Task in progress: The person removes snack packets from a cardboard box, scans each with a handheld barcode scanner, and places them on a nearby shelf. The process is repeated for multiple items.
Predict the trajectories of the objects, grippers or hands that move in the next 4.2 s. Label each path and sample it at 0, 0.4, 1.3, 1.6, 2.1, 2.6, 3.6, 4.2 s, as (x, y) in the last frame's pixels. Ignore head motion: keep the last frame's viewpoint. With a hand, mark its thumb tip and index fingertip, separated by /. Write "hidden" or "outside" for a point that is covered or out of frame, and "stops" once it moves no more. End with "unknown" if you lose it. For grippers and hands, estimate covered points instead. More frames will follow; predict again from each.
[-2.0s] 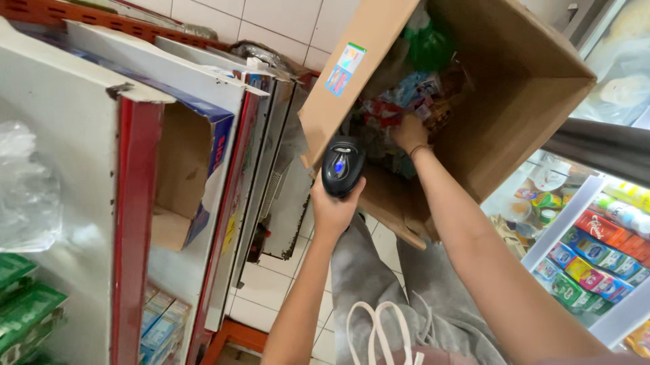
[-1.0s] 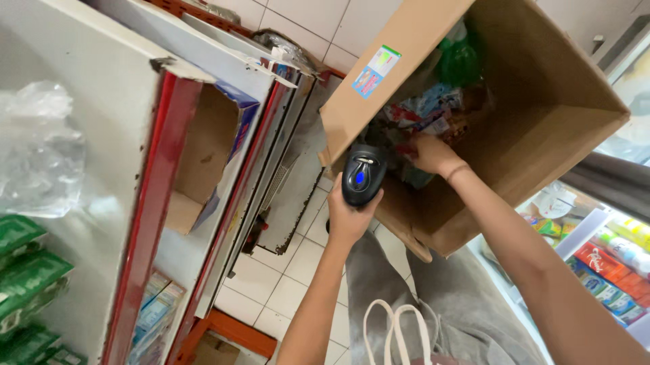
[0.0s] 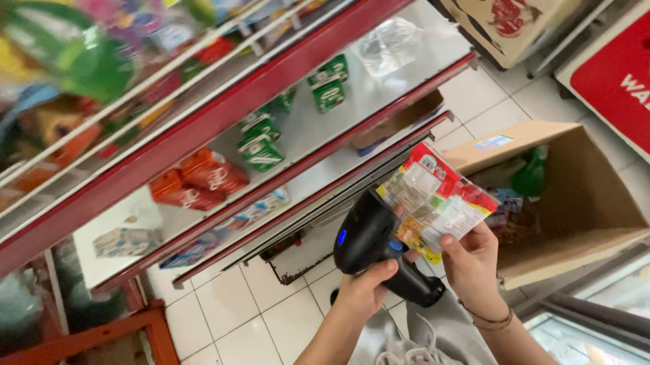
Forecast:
black handheld barcode scanner: (370, 235) (251, 291) outside (182, 345) (188, 303) (249, 215) outside outside
small yellow-green Mini Jelly packet: (437, 201) (338, 201) (277, 216) (279, 204) (268, 224) (288, 95) outside outside
left hand: (395, 267)/(388, 218) (275, 313)/(247, 276) outside/(152, 362) outside/(177, 346) (220, 347)/(206, 273) (305, 242)/(249, 172) outside (312, 0)/outside
right hand: (444, 241)/(447, 211) (354, 235)/(358, 216) (291, 250)/(297, 230) (291, 236)/(291, 204) (298, 218)/(277, 225) (352, 133)/(346, 47) outside outside

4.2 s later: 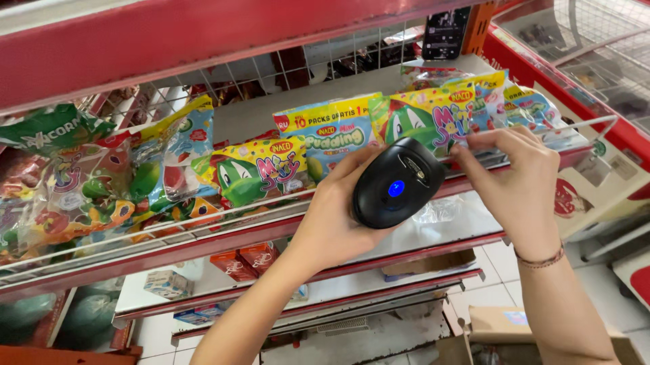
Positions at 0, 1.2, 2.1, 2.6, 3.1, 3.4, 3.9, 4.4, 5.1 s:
black handheld barcode scanner: (398, 184) outside outside outside outside outside outside outside outside
left hand: (400, 218)/(396, 158) outside outside outside outside outside outside outside outside
right hand: (459, 148)/(473, 142) outside outside outside outside outside outside outside outside

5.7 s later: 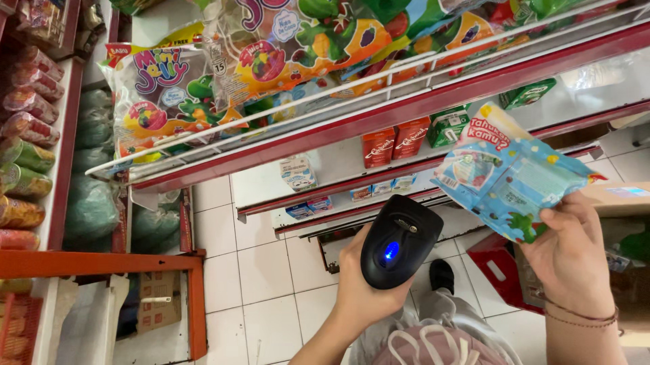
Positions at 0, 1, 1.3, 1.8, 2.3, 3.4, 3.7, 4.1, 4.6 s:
black handheld barcode scanner: (400, 242) (344, 264) (301, 272) (194, 188) (176, 158) (172, 162) (174, 156) (169, 152) (161, 152)
light blue Mini Pudding packet: (513, 173) (377, 171) (329, 180) (189, 56) (133, 44) (125, 37) (126, 40) (149, 64) (142, 68)
left hand: (412, 267)/(403, 232) (366, 282)/(364, 221) (317, 254)/(319, 229) (216, 227)/(190, 154) (199, 205)/(168, 132) (188, 210)/(145, 120) (192, 206)/(158, 134) (192, 203)/(162, 136) (196, 188)/(159, 132)
right hand: (544, 214)/(537, 173) (413, 225)/(447, 179) (386, 184)/(393, 147) (314, 92)/(317, 77) (283, 94)/(285, 50) (285, 121)/(274, 87) (276, 128)/(266, 88) (288, 127)/(282, 98) (290, 133)/(283, 103)

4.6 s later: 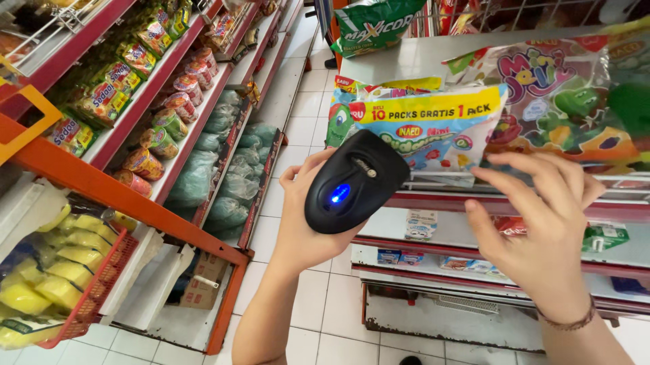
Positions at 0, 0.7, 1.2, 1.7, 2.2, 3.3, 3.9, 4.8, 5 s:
black handheld barcode scanner: (353, 182) (482, 265) outside outside outside outside outside outside outside
left hand: (368, 221)/(360, 167) (473, 311)/(478, 248) outside outside outside outside outside outside outside
right hand: (469, 202)/(480, 177) (553, 243)/(569, 221) outside outside outside outside outside outside outside

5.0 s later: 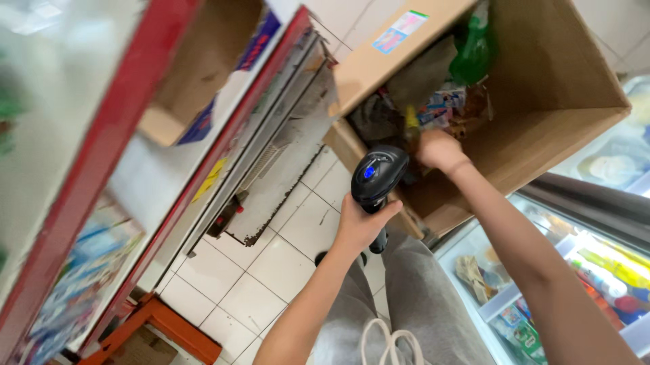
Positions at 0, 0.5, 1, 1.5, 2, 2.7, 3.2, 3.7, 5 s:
black handheld barcode scanner: (378, 177) (305, 256) outside outside outside outside outside outside outside
large yellow-green Mini Jelly packet: (411, 130) (404, 167) outside outside outside outside outside outside outside
left hand: (399, 204)/(388, 195) (336, 276)/(330, 271) outside outside outside outside outside outside outside
right hand: (421, 153)/(423, 150) (472, 168)/(469, 179) outside outside outside outside outside outside outside

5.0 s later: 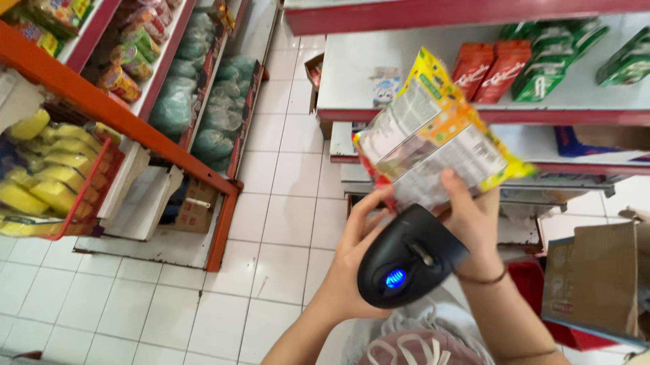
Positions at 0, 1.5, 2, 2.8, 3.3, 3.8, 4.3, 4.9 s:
black handheld barcode scanner: (409, 258) outside outside outside (552, 95) outside (605, 308) (549, 301)
large yellow-green Mini Jelly packet: (435, 137) outside outside outside outside hidden hidden hidden
left hand: (408, 297)/(408, 221) outside (498, 25)/outside (493, 44)/outside (522, 132)/(545, 66) (633, 263)/outside (611, 327)/(606, 320) (550, 325)/(556, 300)
right hand: (446, 174)/(457, 139) outside outside outside (631, 45)/outside outside outside outside

